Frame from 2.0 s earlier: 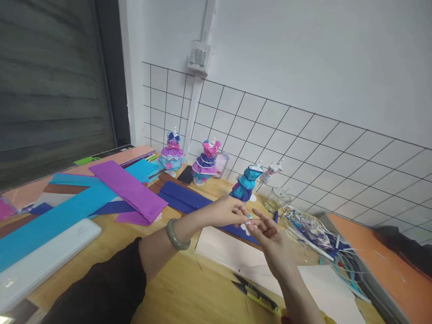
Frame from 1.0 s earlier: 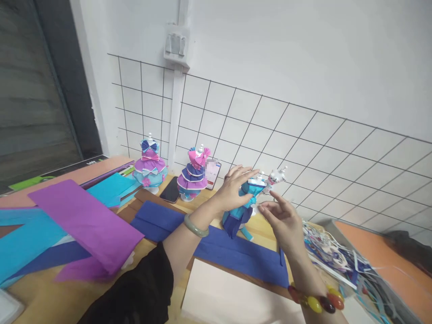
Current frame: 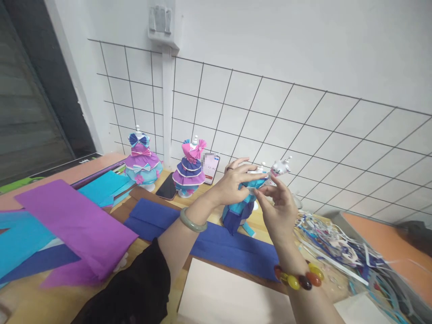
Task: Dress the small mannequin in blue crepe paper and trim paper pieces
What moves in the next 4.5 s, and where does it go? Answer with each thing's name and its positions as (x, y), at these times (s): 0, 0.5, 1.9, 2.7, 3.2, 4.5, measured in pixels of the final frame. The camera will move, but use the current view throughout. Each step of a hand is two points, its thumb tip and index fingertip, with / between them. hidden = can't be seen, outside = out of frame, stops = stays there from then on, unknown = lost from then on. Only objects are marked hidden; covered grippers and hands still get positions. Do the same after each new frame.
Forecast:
left hand: (245, 186)/(269, 178) (246, 186)/(268, 179) (239, 184)/(263, 162) (230, 254)/(225, 245) unknown
right hand: (258, 191)/(271, 174) (256, 189)/(271, 173) (323, 217)/(326, 204) outside outside outside

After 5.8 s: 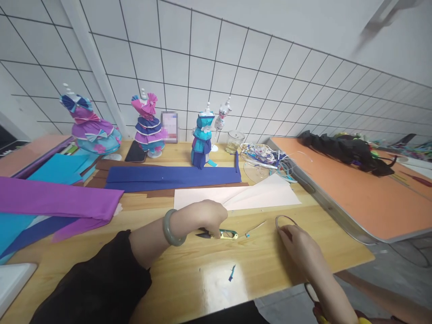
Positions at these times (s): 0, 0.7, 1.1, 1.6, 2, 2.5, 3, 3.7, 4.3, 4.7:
yellow and green thread snips: (219, 234) (219, 234) (219, 234) (219, 234) (211, 229) (225, 241) (250, 206) (241, 189) (235, 193) (234, 193)
thin tape roll: (288, 230) (281, 202) (264, 189) (240, 180) (231, 183) stops
narrow white strip: (257, 227) (239, 227) (229, 229) (219, 222) (213, 217) (211, 212) (210, 209) (213, 211) (213, 214) (212, 214)
left hand: (217, 236)/(214, 229) (261, 226)/(257, 206) (256, 210)/(250, 205) (237, 196)/(234, 195) (230, 191)/(228, 190) (231, 192)/(226, 189) (230, 195)/(227, 191) (227, 188)/(227, 185) (229, 195)/(231, 188) (229, 197)/(232, 188)
right hand: (281, 231)/(280, 236) (271, 210)/(270, 212) (261, 200)/(259, 201) (243, 191)/(240, 193) (223, 238)/(219, 241) (241, 244)/(226, 246) (251, 202)/(246, 212) (241, 189)/(241, 197) (237, 195)/(239, 200) (235, 195)/(235, 200)

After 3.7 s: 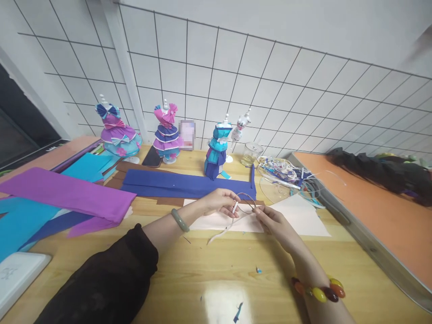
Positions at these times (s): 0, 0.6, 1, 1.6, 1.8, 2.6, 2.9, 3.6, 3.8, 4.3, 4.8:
yellow and green thread snips: (257, 212) (250, 214) (248, 214) (249, 215) (247, 214) (249, 233) (235, 254) stops
narrow white strip: (223, 231) (221, 236) (220, 237) (218, 238) (217, 238) (227, 271) stops
left hand: (240, 206)/(240, 202) (241, 214)/(244, 205) (241, 216)/(245, 206) (241, 216)/(247, 207) (240, 216)/(247, 207) (233, 209)/(238, 194) (230, 200)/(238, 192) (238, 215)/(253, 210) (238, 216)/(253, 210) (248, 209)/(253, 198) (251, 209)/(251, 191)
right hand: (256, 209)/(255, 217) (251, 215)/(252, 221) (248, 215)/(248, 220) (249, 213)/(248, 220) (249, 214)/(248, 220) (250, 233)/(247, 237) (233, 257)/(228, 253) (250, 214)/(248, 215) stops

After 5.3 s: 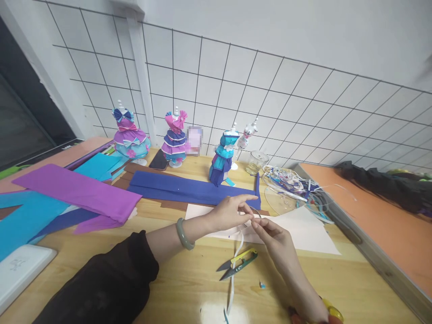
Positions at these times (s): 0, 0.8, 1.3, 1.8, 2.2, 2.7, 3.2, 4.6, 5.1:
small mannequin in blue crepe paper dress: (224, 157) (224, 157) (224, 157) (224, 157) (224, 157) (224, 157) (222, 159) (218, 209) (218, 210)
small white paper decoration: (229, 148) (229, 148) (229, 148) (229, 148) (229, 148) (229, 148) (229, 148) (229, 181) (228, 181)
left hand: (253, 218)/(259, 199) (252, 218)/(267, 203) (256, 213)/(256, 193) (255, 208)/(253, 195) (237, 187)/(237, 182) (222, 153)/(216, 135) (233, 130)/(229, 123) (241, 155)/(234, 161) (239, 155)/(236, 160)
right hand: (253, 224)/(250, 224) (259, 221)/(256, 227) (261, 221)/(260, 231) (261, 224)/(255, 224) (258, 227)/(252, 222) (256, 231)/(251, 225) (256, 231)/(252, 226) (255, 209)/(250, 209) (235, 182)/(232, 187)

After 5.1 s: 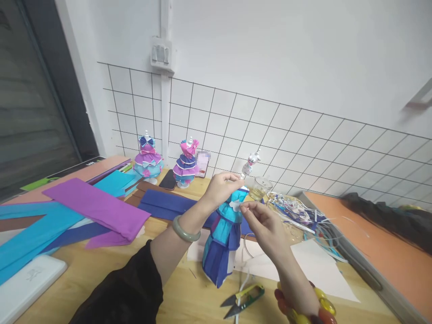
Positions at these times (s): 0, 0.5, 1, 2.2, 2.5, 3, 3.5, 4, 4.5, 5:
left hand: (245, 182)/(242, 186) (247, 184)/(243, 188) (249, 185)/(244, 189) (249, 186)/(245, 188) (252, 189)/(248, 192) (252, 188)/(248, 190) (252, 211)/(254, 184) (249, 208)/(256, 185) stops
right hand: (242, 207)/(239, 211) (241, 210)/(239, 216) (241, 209)/(238, 215) (243, 210)/(239, 217) (243, 211)/(245, 222) (241, 210)/(241, 217) stops

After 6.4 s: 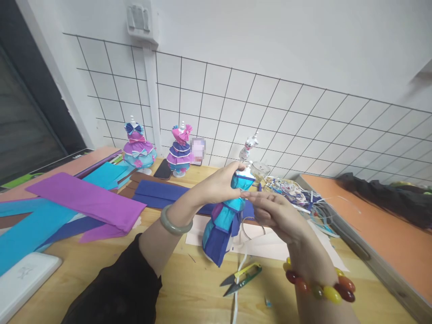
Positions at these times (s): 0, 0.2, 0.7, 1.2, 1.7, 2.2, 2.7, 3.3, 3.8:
left hand: (248, 194)/(249, 170) (246, 193)/(248, 170) (234, 187)/(240, 165) (239, 190)/(246, 167) (243, 190)/(245, 168) (240, 190)/(246, 167) (240, 192)/(246, 167) (240, 191)/(247, 167) (235, 189)/(244, 165)
right hand: (249, 197)/(248, 204) (255, 197)/(252, 202) (254, 193)/(245, 196) (241, 190)/(246, 190) (241, 189)/(246, 190) (242, 190)/(246, 190) (241, 189)/(246, 191) (240, 190)/(245, 194) (256, 183)/(265, 202)

